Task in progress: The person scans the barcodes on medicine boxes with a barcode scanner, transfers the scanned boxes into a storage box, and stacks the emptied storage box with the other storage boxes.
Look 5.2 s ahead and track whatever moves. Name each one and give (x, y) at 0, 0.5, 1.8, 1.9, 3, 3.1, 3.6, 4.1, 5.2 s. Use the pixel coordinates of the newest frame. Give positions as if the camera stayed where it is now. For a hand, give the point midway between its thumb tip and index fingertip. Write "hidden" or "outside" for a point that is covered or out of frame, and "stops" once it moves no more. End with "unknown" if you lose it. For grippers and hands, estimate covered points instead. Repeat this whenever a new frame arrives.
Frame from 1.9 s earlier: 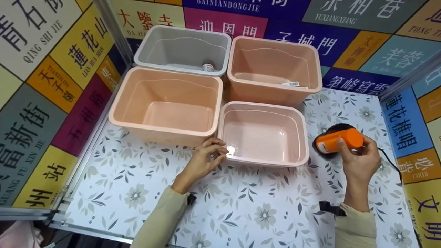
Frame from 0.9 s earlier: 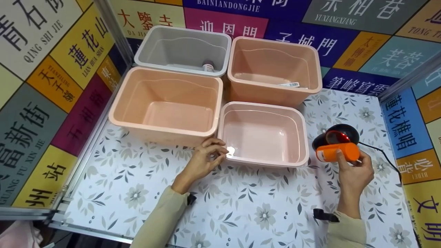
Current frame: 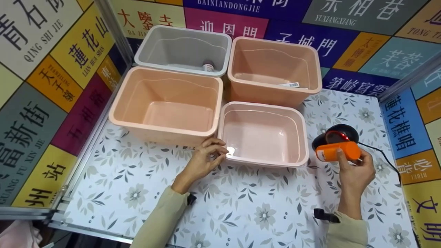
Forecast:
orange medicine bottle: (338, 152) (338, 143) (314, 110) (312, 107) (280, 79) (277, 76) (259, 66) (243, 58) (226, 57)
right hand: (350, 145) (350, 137) (325, 102) (323, 97) (289, 71) (285, 68) (266, 57) (249, 51) (232, 50)

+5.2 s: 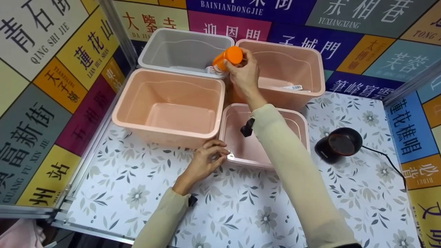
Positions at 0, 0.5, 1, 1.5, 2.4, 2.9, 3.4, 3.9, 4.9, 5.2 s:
orange medicine bottle: (227, 60) (222, 63) (219, 63) (218, 64) (221, 68) stops
right hand: (235, 53) (228, 57) (226, 59) (225, 60) (227, 61) (224, 64) (227, 65) (231, 69) (242, 81) (255, 86)

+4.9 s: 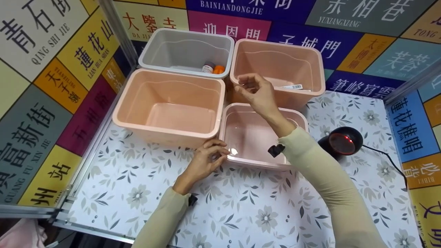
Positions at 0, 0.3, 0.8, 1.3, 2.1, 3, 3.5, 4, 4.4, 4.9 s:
light pink storage box: (265, 137) (265, 137) (265, 137) (265, 137) (265, 137) (265, 137) (265, 139) (270, 138) (278, 136) (281, 127)
right hand: (242, 81) (254, 85) (271, 94) (291, 102) (313, 114) (311, 122) (311, 123) (319, 123) (331, 117) (342, 108)

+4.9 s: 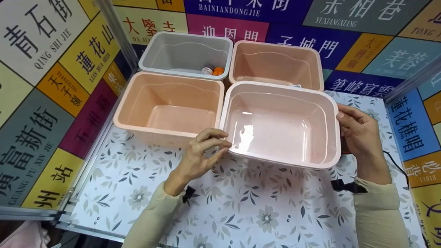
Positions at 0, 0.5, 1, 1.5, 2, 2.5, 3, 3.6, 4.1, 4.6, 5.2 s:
light pink storage box: (279, 127) (267, 112) (247, 101) (220, 93) (196, 90) (180, 89) (171, 91) (172, 96) (173, 101) (175, 104) (175, 105)
left hand: (233, 144) (215, 128) (192, 116) (165, 107) (142, 101) (127, 101) (122, 103) (127, 108) (134, 112) (137, 118) (138, 117)
right hand: (340, 107) (333, 93) (316, 82) (285, 75) (259, 71) (241, 70) (231, 73) (226, 81) (224, 91) (224, 93) (226, 95)

